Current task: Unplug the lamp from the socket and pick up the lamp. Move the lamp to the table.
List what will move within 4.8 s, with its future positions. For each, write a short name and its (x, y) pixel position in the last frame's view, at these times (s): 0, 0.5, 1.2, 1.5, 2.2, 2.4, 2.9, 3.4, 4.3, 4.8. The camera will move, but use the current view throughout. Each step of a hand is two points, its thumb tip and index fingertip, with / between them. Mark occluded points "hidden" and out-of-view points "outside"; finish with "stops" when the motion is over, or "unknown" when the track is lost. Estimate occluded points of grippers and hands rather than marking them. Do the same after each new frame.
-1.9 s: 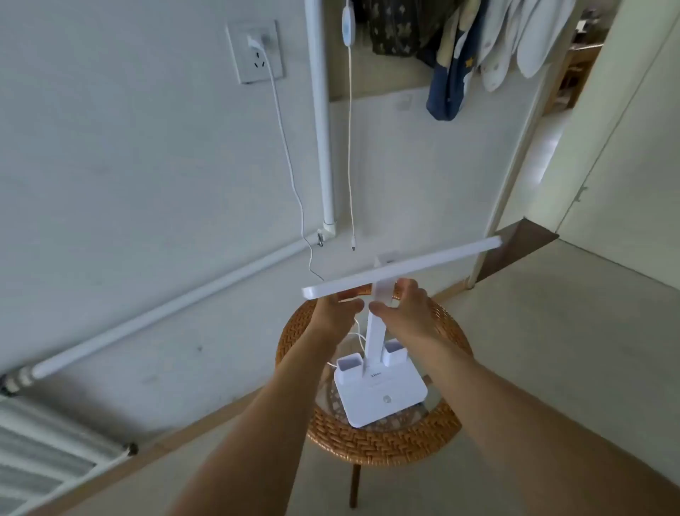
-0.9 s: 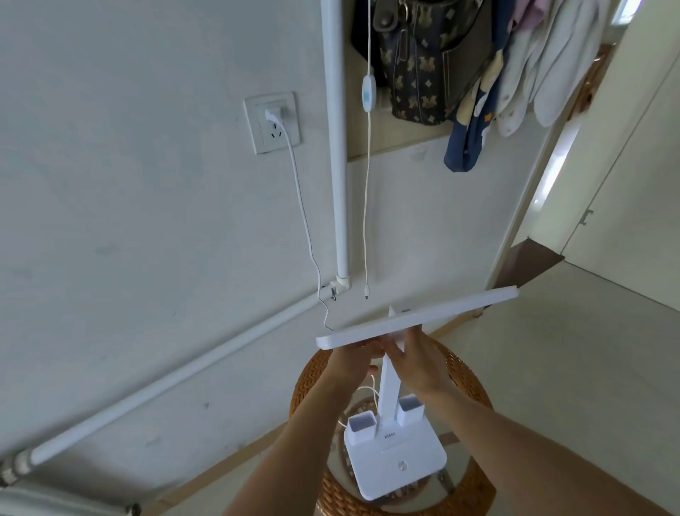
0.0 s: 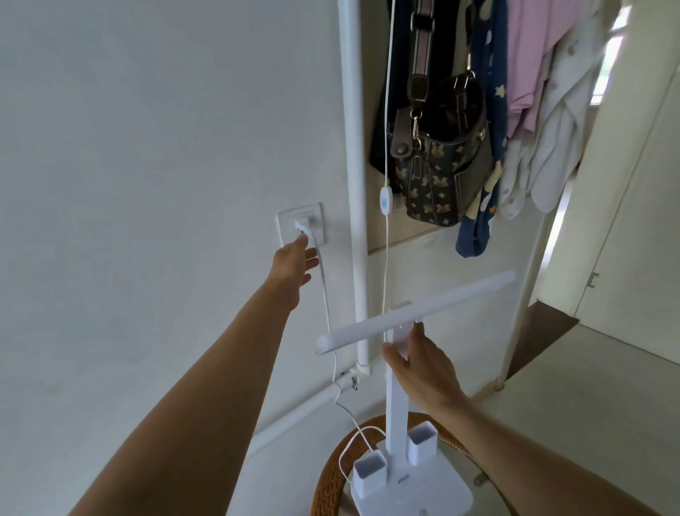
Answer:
white desk lamp: (396, 406) (388, 392) (403, 396) (425, 408) (604, 471) outside outside hidden hidden hidden
white lamp plug with cord: (303, 225) (306, 226) (327, 251) (366, 271) (555, 345) outside outside hidden hidden hidden
left hand: (304, 238)/(315, 245) (308, 223)/(322, 230) (332, 253)/(348, 264) (377, 284)/(388, 291) (590, 384)/(592, 363) outside outside unknown
right hand: (386, 341)/(404, 323) (383, 329)/(400, 313) (396, 329)/(412, 310) (420, 332)/(437, 315) (597, 360)/(622, 346) outside outside unknown

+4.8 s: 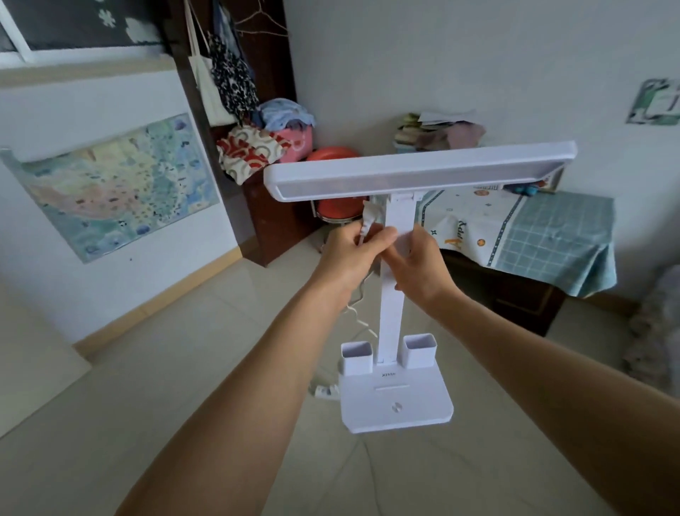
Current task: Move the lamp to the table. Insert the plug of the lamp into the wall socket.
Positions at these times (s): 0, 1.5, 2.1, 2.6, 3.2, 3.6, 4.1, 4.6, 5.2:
white desk lamp: (391, 303) (582, 151) (590, 131) (610, 122) (613, 118) (604, 118) (588, 143) (581, 150) (577, 156)
white lamp plug with cord: (371, 214) (584, 96) (593, 88) (603, 83) (599, 84) (591, 86) (576, 112) hidden hidden
left hand: (394, 230)/(393, 232) (588, 105)/(591, 113) (601, 93)/(602, 100) (604, 90)/(607, 97) (606, 80)/(605, 82) (597, 84)/(600, 89) (588, 106)/(590, 112) (580, 127)/(584, 129) (584, 140)/(582, 146)
right hand: (368, 231)/(384, 246) (582, 105)/(584, 120) (589, 101)/(593, 112) (610, 88)/(611, 100) (612, 88)/(612, 102) (603, 90)/(603, 105) (584, 121)/(588, 130) (576, 129)/(579, 138) (577, 145)/(580, 144)

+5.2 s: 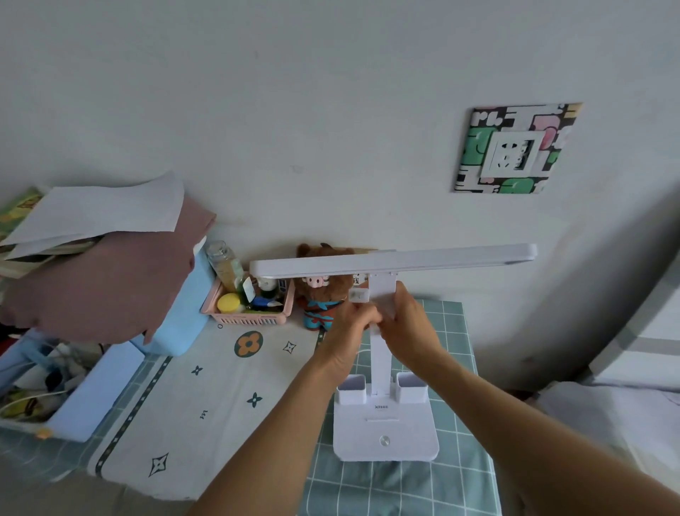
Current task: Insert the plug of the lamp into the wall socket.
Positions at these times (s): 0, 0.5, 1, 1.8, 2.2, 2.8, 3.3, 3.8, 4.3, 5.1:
white desk lamp: (380, 355) (382, 350) (375, 337) (363, 344) (362, 347) (358, 355) (360, 365) (363, 370) (366, 367) (360, 356)
white lamp plug with cord: hidden (362, 324) (361, 323) (377, 352) (383, 361) (383, 363) (394, 332) (407, 298) (420, 261) (435, 225)
left hand: (382, 315)/(384, 314) (402, 328)/(384, 306) (403, 325)/(393, 316) (396, 325)/(375, 314) (396, 333)/(375, 322) (395, 365)/(366, 352) (402, 372)/(373, 363) (408, 369)/(377, 363) (398, 357)/(393, 389) (348, 287)/(366, 282)
right hand: (373, 309)/(379, 301) (370, 285)/(377, 299) (393, 328)/(364, 318) (401, 356)/(400, 360) (404, 372)/(400, 374) (402, 369)/(400, 372) (414, 342)/(423, 346) (405, 317)/(410, 329) (424, 280)/(415, 287) (437, 239)/(430, 247)

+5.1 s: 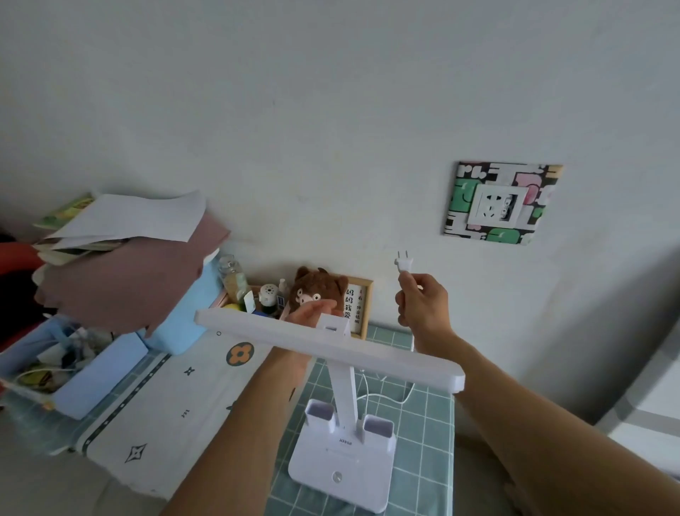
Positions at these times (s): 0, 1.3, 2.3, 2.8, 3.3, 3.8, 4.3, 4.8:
white lamp plug with cord: (404, 263) (490, 207) (490, 203) (458, 230) (500, 200) (492, 198) stops
left hand: (321, 310)/(337, 308) (392, 275)/(398, 282) (385, 267)/(392, 258) (376, 295)/(381, 287) (370, 278)/(370, 275) (348, 250)/(353, 248) (394, 245)/(400, 239) (409, 237)/(416, 232)
right hand: (404, 276)/(398, 282) (484, 222)/(478, 229) (487, 216)/(481, 222) (457, 242)/(449, 248) (496, 211)/(492, 220) (492, 210)/(488, 214) (491, 207)/(492, 212) (493, 209)/(495, 210)

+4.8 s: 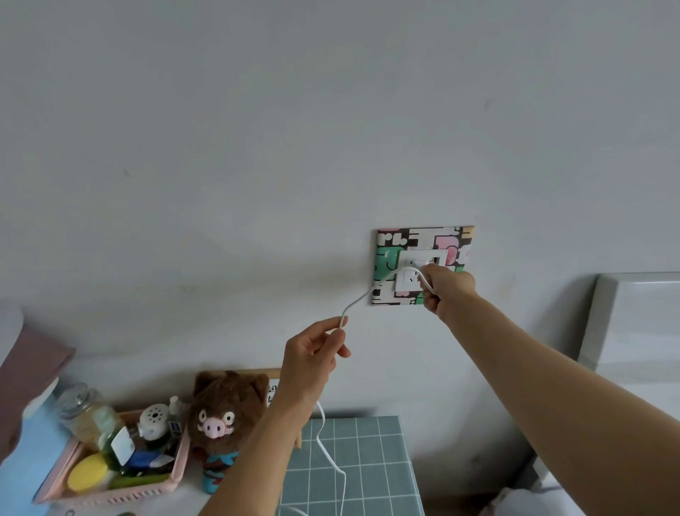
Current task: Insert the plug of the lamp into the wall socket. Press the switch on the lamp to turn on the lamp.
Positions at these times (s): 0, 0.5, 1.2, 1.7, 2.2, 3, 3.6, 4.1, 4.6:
left hand: (342, 331)/(349, 322) (345, 339)/(351, 331) (338, 371)/(343, 373) (260, 457)/(256, 457) outside outside outside outside outside
right hand: (422, 278)/(425, 280) (418, 271)/(420, 275) (323, 418)/(321, 427) (327, 454)/(323, 468) outside outside outside outside outside

